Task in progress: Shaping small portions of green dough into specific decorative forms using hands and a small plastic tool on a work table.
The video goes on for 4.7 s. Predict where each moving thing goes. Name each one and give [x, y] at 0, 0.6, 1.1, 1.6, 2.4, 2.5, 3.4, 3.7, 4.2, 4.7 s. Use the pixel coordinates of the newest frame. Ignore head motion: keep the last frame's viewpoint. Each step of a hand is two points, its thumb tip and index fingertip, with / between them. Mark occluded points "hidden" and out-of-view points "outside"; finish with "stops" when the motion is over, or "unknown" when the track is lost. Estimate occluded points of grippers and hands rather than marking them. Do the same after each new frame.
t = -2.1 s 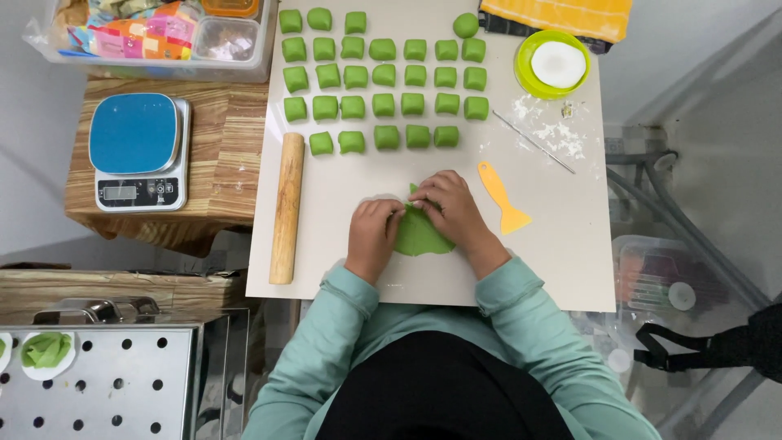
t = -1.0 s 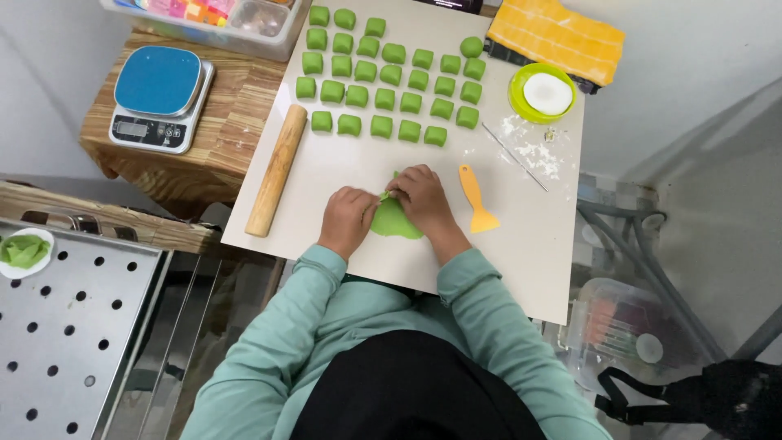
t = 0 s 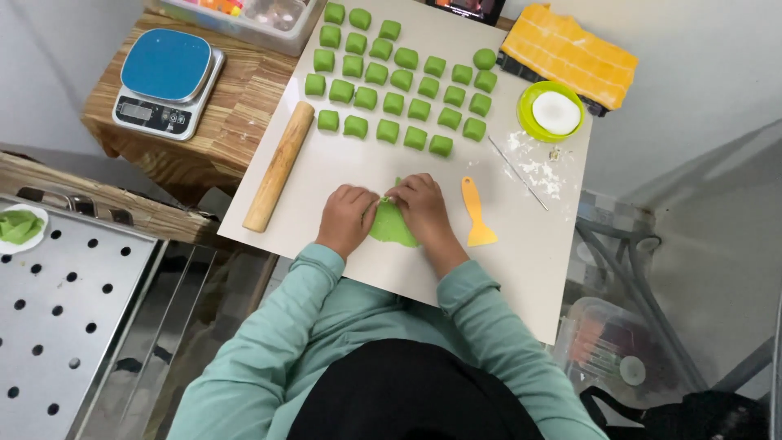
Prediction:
green dough piece: [391, 219] [385, 216] [387, 215] [389, 216] [384, 205] [383, 205] [392, 199] stops
left hand: [376, 202]/[377, 199] [369, 203]/[371, 199] [371, 201]/[374, 199] [374, 205]/[378, 203] [356, 201]/[356, 194] [358, 202]/[359, 194] [373, 230]/[382, 216] [384, 223]/[391, 214] [383, 215]/[385, 212] [376, 206]/[378, 205]
right hand: [393, 197]/[389, 198] [392, 196]/[394, 200] [390, 196]/[392, 199] [390, 196]/[394, 196] [372, 239]/[386, 225] [378, 233]/[390, 224] [380, 227]/[386, 227] [387, 223]/[391, 220] [396, 222]/[396, 219] [399, 214]/[398, 215]

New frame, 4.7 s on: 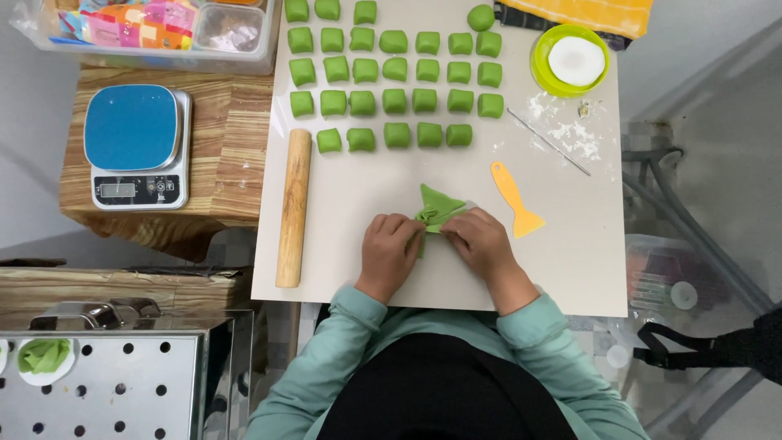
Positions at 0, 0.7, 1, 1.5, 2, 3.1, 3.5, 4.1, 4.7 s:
left hand: [417, 229]/[420, 229] [412, 227]/[415, 225] [414, 227]/[416, 224] [415, 228]/[413, 227] [413, 232]/[414, 222] [420, 206]/[424, 206] [414, 217]/[421, 210] [429, 213]/[425, 212] [417, 211]/[422, 202]
right hand: [442, 229]/[441, 230] [443, 219]/[440, 223] [438, 219]/[435, 223] [432, 219]/[436, 220] [457, 205]/[448, 201] [447, 216]/[447, 210] [444, 226]/[443, 221] [442, 226]/[441, 223] [437, 225]/[445, 216]

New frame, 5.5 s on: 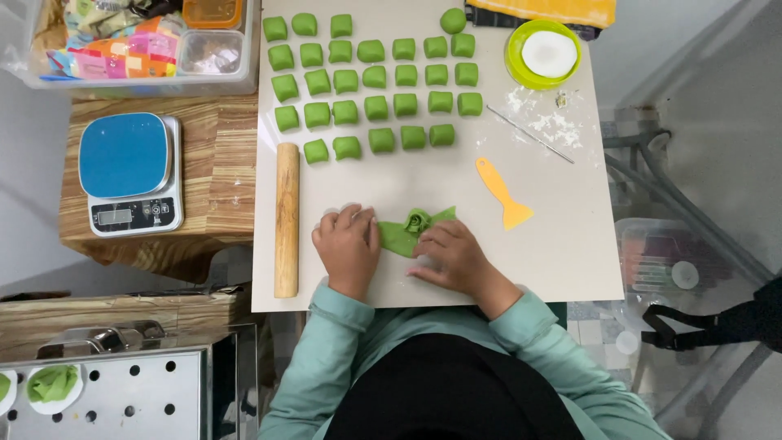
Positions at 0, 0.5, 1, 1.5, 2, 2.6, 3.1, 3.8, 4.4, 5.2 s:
left hand: [371, 219]/[371, 212] [375, 219]/[378, 218] [376, 223]/[382, 218] [378, 224]/[382, 221] [378, 235]/[387, 222] [385, 233]/[391, 229] [385, 232]/[387, 226] [392, 213]/[399, 205] [402, 214]/[409, 206] [400, 215]/[407, 211]
right hand: [405, 271]/[416, 254] [401, 258]/[409, 252] [399, 254]/[406, 256] [399, 248]/[405, 246] [397, 244]/[406, 243] [403, 244]/[410, 231] [415, 236]/[418, 230] [425, 235]/[426, 235] [429, 227]/[428, 232] [432, 220]/[426, 222]

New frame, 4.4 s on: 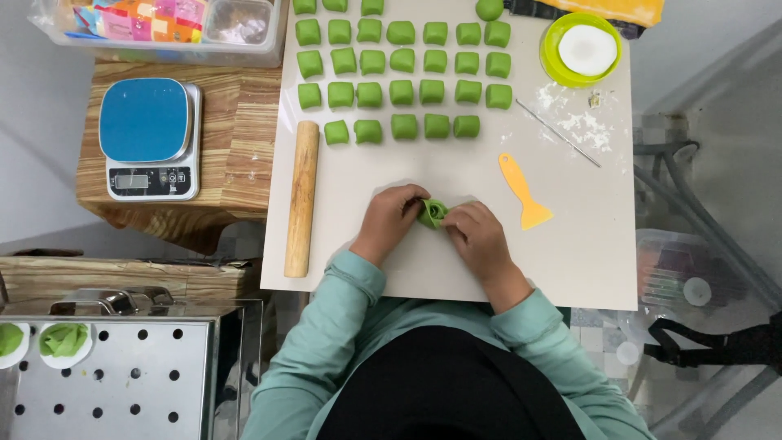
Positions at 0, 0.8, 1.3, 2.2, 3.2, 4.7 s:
orange plastic scraper: [523, 193] [523, 193] [523, 193] [523, 193] [523, 193] [495, 191]
left hand: [419, 203]/[427, 195] [417, 204]/[425, 200] [418, 209]/[428, 201] [421, 201]/[427, 197] [404, 194]/[415, 192] [408, 198]/[419, 191]
right hand: [445, 218]/[444, 223] [449, 211]/[443, 213] [453, 211]/[445, 211] [447, 204]/[446, 202] [469, 205]/[474, 205] [502, 186]/[514, 182]

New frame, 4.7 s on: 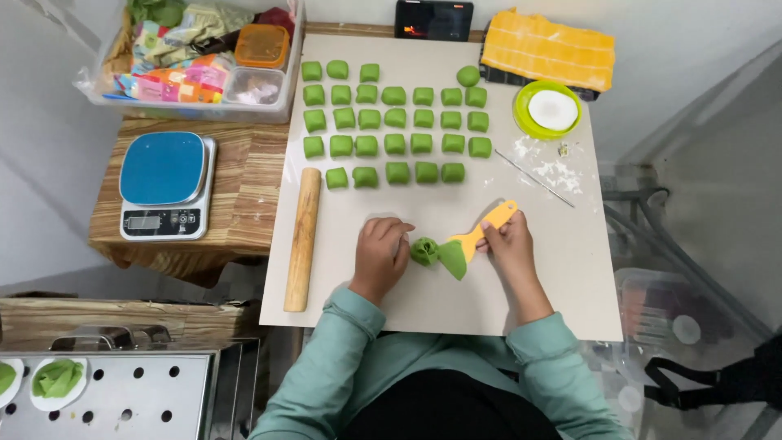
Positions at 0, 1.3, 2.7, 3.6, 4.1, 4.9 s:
orange plastic scraper: [481, 229] [491, 224] [489, 213] stops
left hand: [402, 235]/[413, 228] [451, 269]/[448, 268] [425, 260]/[425, 260] [418, 257]/[417, 254] [418, 256]/[419, 245] [429, 263]/[420, 236]
right hand: [488, 223]/[498, 220] [500, 221]/[516, 204] [450, 246]/[446, 246] [442, 234]/[439, 233] [446, 233]/[437, 235] [448, 238]/[437, 237]

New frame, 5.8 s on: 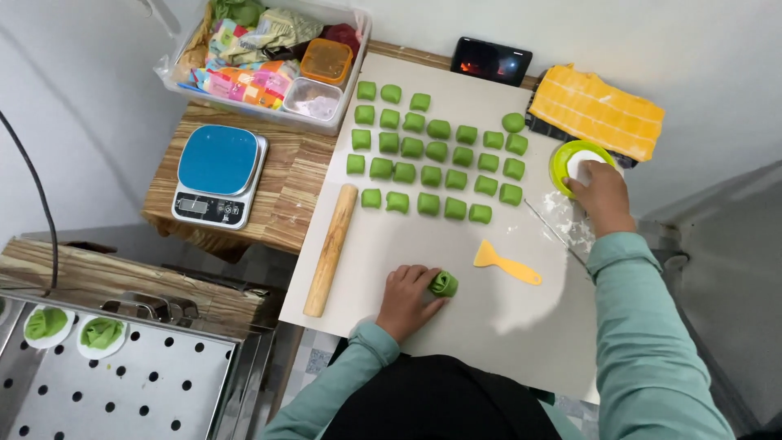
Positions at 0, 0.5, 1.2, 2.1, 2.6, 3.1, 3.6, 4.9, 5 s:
green dough piece: [444, 285] [445, 284] [445, 284] [445, 284] [445, 284] [444, 284] [444, 284] [461, 296] [479, 304]
orange plastic scraper: [503, 264] [503, 264] [503, 264] [503, 264] [503, 264] [503, 264] [520, 259] [505, 272] [530, 281]
round white paper liner: [585, 165] [587, 168] [587, 170] [589, 166] [487, 275] [482, 310] stops
left hand: [444, 301]/[438, 271] [444, 298]/[439, 271] [445, 299]/[439, 272] [445, 300]/[439, 272] [445, 299]/[440, 272] [444, 298]/[437, 269] [444, 298]/[435, 273] [458, 306]/[458, 282] [473, 313]/[476, 290]
right hand: [567, 179]/[584, 163] [590, 172]/[589, 169] [600, 175]/[601, 177] [608, 169]/[611, 159] [497, 288]/[493, 283] [514, 287]/[521, 275] [531, 267]/[541, 262] [526, 257]/[524, 253] [552, 268]/[550, 264]

